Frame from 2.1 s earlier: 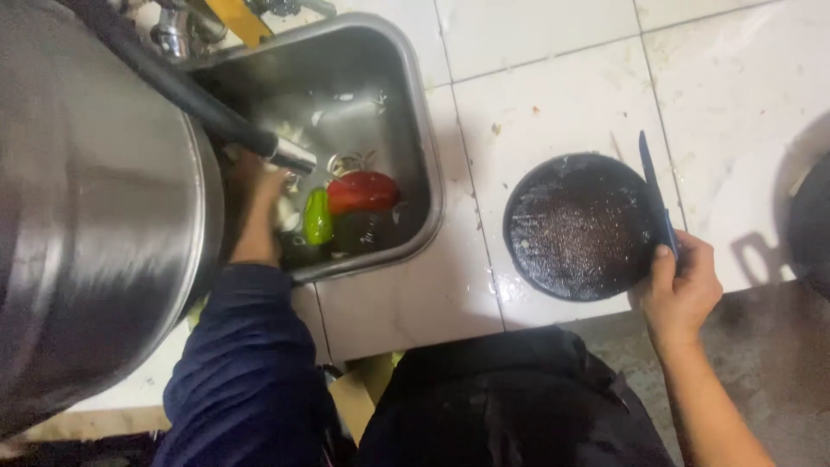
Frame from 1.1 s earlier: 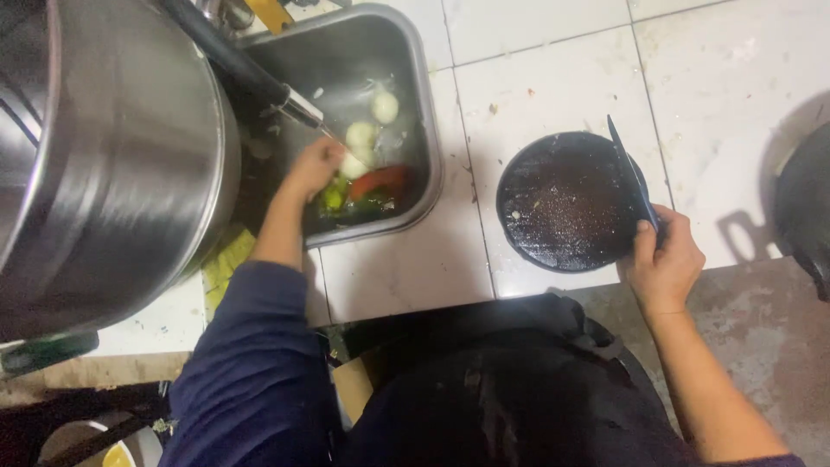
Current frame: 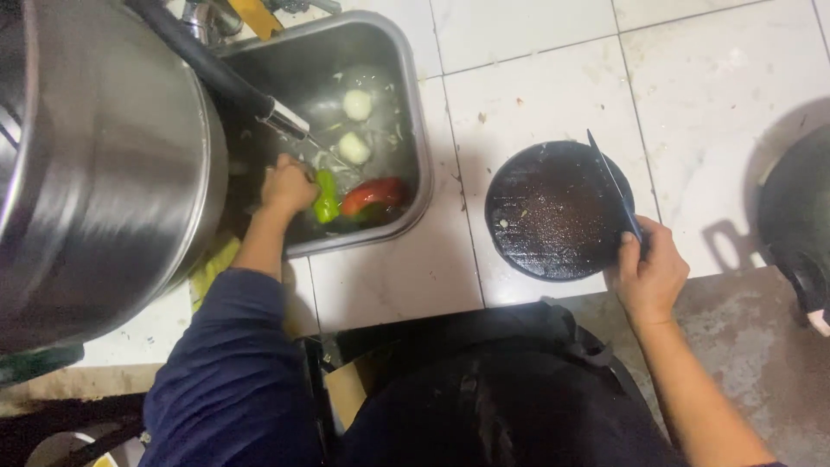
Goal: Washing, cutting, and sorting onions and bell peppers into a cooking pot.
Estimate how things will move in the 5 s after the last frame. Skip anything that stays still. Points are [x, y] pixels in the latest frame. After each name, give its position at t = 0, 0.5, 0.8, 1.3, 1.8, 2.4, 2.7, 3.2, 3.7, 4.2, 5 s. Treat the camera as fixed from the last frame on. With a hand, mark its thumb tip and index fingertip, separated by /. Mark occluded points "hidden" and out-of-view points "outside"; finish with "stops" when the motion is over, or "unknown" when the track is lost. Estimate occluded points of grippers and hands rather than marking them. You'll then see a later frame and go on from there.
dark-handled kitchen knife: [617, 192] [627, 192] [629, 193] [630, 201] [637, 198] [611, 191] [602, 191] [605, 189] [612, 186] [624, 183] [407, 130]
green bell pepper: [326, 196] [326, 196] [326, 196] [326, 196] [326, 196] [326, 196] [326, 196] [326, 196] [326, 196] [330, 169] [294, 150]
peeled white onion: [357, 104] [357, 104] [343, 48] [337, 154] [381, 205] [447, 81] outside outside stops
peeled white onion: [353, 148] [353, 148] [353, 148] [362, 130] [354, 138] [405, 31] outside outside stops
peeled white onion: hidden hidden hidden hidden [385, 134] outside outside outside stops
left hand: [316, 182]/[312, 174] [375, 156]/[362, 124] [374, 108]/[369, 97] [360, 122]/[373, 124] [329, 127]/[377, 119] [392, 33]/[414, 35] outside outside [412, 137]/[393, 104] [339, 187]/[325, 173] [339, 120]/[361, 119]
right hand: [629, 234]/[640, 222] [637, 234]/[647, 225] [637, 237]/[648, 228] [639, 240]/[649, 229] [651, 237]/[660, 221] [637, 237]/[645, 219] [625, 226]/[633, 209] [623, 223]/[633, 205] [627, 221]/[634, 204] [642, 226]/[650, 213] [434, 160]/[433, 151]

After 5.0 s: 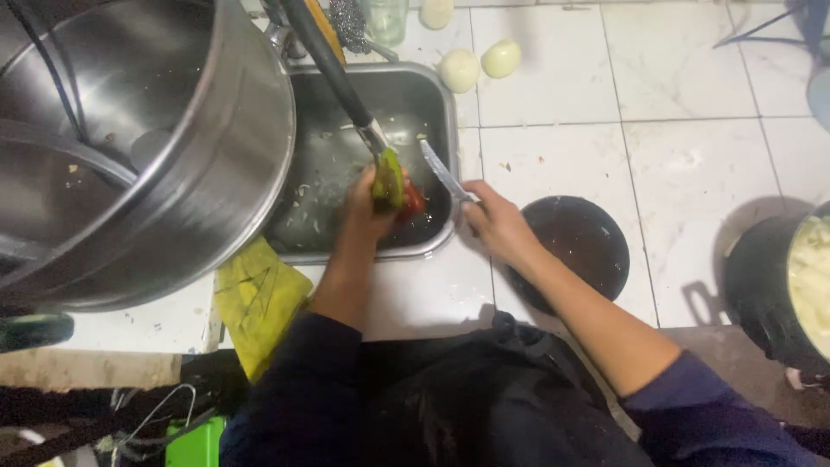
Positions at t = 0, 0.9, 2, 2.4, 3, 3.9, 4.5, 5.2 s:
dark-handled kitchen knife: [447, 179] [377, 179] hidden hidden [410, 180] hidden hidden hidden
green bell pepper: [388, 180] [356, 167] [334, 165] [326, 168] [327, 160] [348, 151] [358, 158] [361, 176]
left hand: [373, 160]/[394, 164] [403, 178]/[401, 156] [366, 167]/[359, 156] [375, 177]/[349, 160] [379, 165]/[346, 155] [364, 150]/[387, 135] [380, 162]/[389, 151] [370, 149]/[381, 153]
right hand: [469, 207]/[466, 200] [391, 211]/[410, 196] [384, 192]/[406, 184] [374, 192]/[395, 183] [422, 186]/[427, 188] [378, 181]/[416, 186] [394, 170]/[394, 200] [399, 194]/[415, 157]

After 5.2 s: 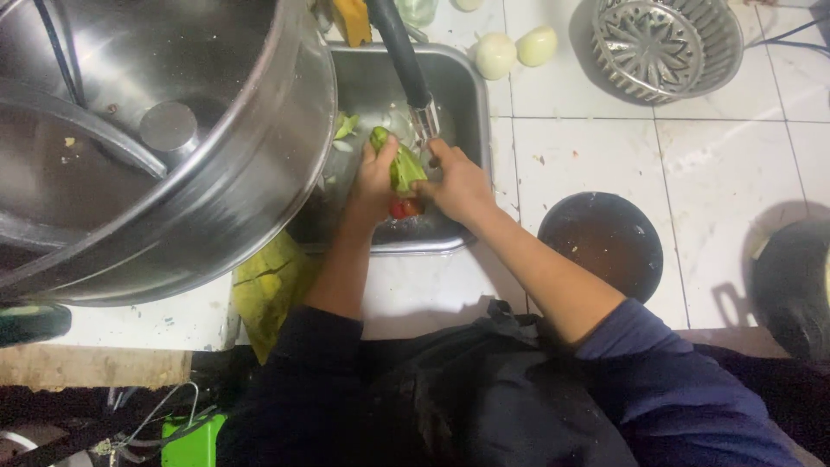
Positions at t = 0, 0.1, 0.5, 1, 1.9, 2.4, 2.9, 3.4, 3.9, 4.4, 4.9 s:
dark-handled kitchen knife: hidden hidden hidden hidden [450, 144] [481, 184] [459, 168] [436, 152] hidden hidden hidden
green bell pepper: [402, 163] [407, 164] [427, 176] [435, 190] [420, 170] [426, 163] [423, 164] [414, 173] [418, 179] [412, 184] [408, 174]
left hand: [387, 137]/[397, 141] [390, 141]/[403, 148] [428, 175]/[412, 155] [418, 174]/[419, 167] [397, 147]/[400, 144] [401, 154]/[414, 143] [406, 164]/[410, 147] [414, 162]/[403, 146] [396, 166]/[413, 162] [387, 162]/[399, 147] [388, 165]/[389, 145]
right hand: [414, 185]/[433, 148] [419, 184]/[431, 147] [443, 178]/[455, 170] [434, 179]/[446, 175] [442, 168]/[449, 163] [455, 165]/[457, 164] [452, 169]/[453, 162] [425, 187]/[438, 185] [444, 149]/[443, 159] [435, 168]/[446, 154] [426, 175]/[432, 165]

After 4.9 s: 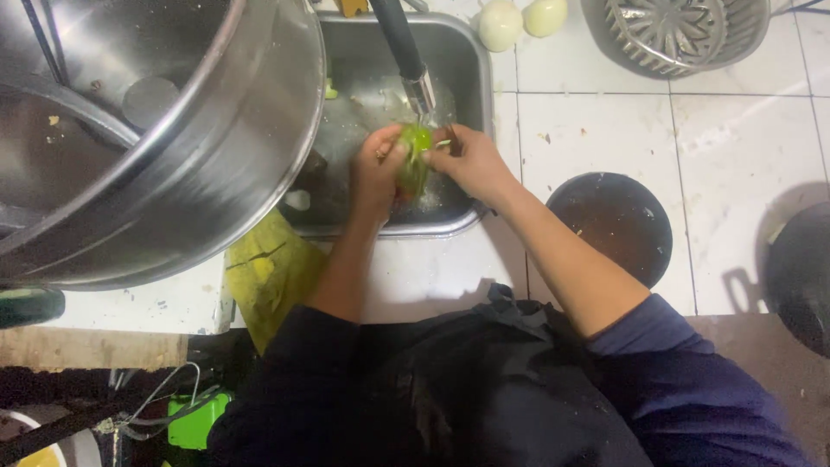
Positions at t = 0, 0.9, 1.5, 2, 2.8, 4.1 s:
dark-handled kitchen knife: hidden hidden hidden hidden outside [400, 125]
green bell pepper: [414, 156] [457, 123] [432, 146] [538, 163] outside hidden
red bell pepper: [403, 195] [403, 195] [403, 195] [402, 163] [456, 169] [389, 166]
left hand: [392, 146]/[393, 125] [390, 155]/[392, 141] [395, 128]/[413, 147] [388, 163]/[377, 151] [401, 147]/[397, 127] [404, 169]/[398, 142]
right hand: [431, 157]/[437, 145] [483, 135]/[480, 105] [460, 151]/[462, 130] [554, 177]/[566, 163] outside [410, 177]/[440, 151]

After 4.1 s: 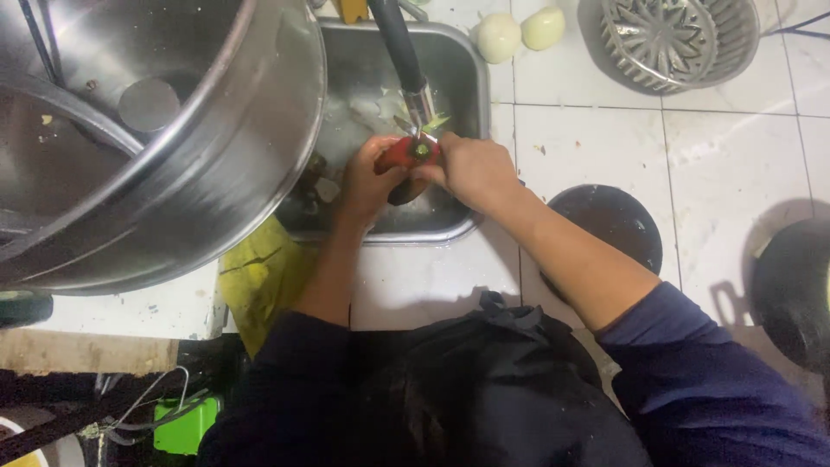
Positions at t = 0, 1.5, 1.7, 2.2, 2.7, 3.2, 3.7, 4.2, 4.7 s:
dark-handled kitchen knife: [407, 126] [429, 163] [436, 132] [474, 202] [496, 189] [520, 174] [518, 192] [503, 198] [436, 189]
red bell pepper: [410, 162] [390, 156] [389, 161] [403, 165] [417, 165] [415, 168] [414, 169] [401, 147] [375, 144]
left hand: [409, 170]/[403, 143] [384, 155]/[381, 146] [382, 156]/[378, 137] [380, 133]/[403, 136] [427, 166]/[407, 134] [413, 151]/[404, 138] [415, 151]/[407, 144] [390, 130]/[396, 123] [358, 133]/[373, 122]
right hand: [416, 177]/[445, 153] [419, 132]/[430, 176] [432, 127]/[441, 149] [413, 167]/[424, 157] [431, 185]/[453, 137] [416, 195]/[455, 148] [416, 218]/[457, 167] [408, 201]/[441, 177] [428, 207]/[451, 186]

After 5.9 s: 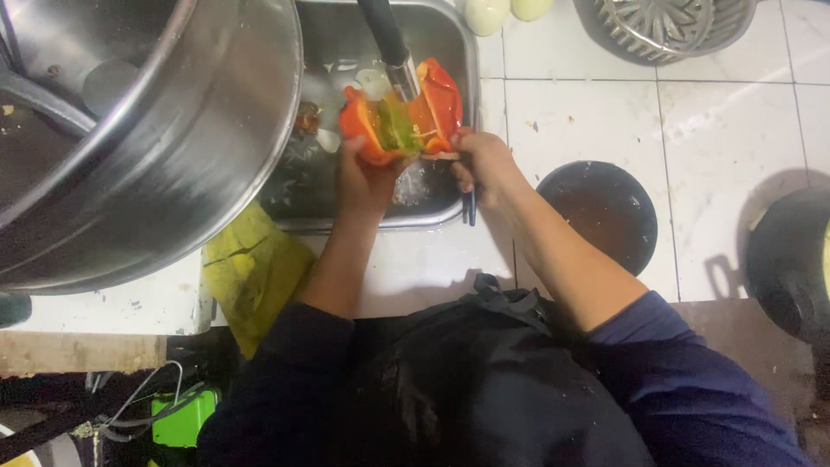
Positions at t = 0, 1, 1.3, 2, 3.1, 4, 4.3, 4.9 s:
dark-handled kitchen knife: [468, 175] [476, 93] [482, 98] [494, 108] [519, 100] [508, 115] [506, 112] [530, 106]
red bell pepper: [402, 119] [369, 127] [374, 138] [364, 138] [441, 116] [456, 124] [452, 121] [459, 130]
left hand: [367, 140]/[382, 114] [349, 146]/[331, 116] [346, 148]/[353, 127] [337, 158]/[337, 131] [413, 141]/[411, 126] [396, 139]/[384, 125] [422, 148]/[418, 156] [411, 177]/[375, 149]
right hand: [457, 137]/[451, 140] [455, 108]/[464, 92] [419, 139]/[431, 118] [495, 64]/[478, 82] [495, 116]/[499, 96] [482, 120]/[481, 114] [479, 119]/[476, 116] [502, 116]/[499, 112]

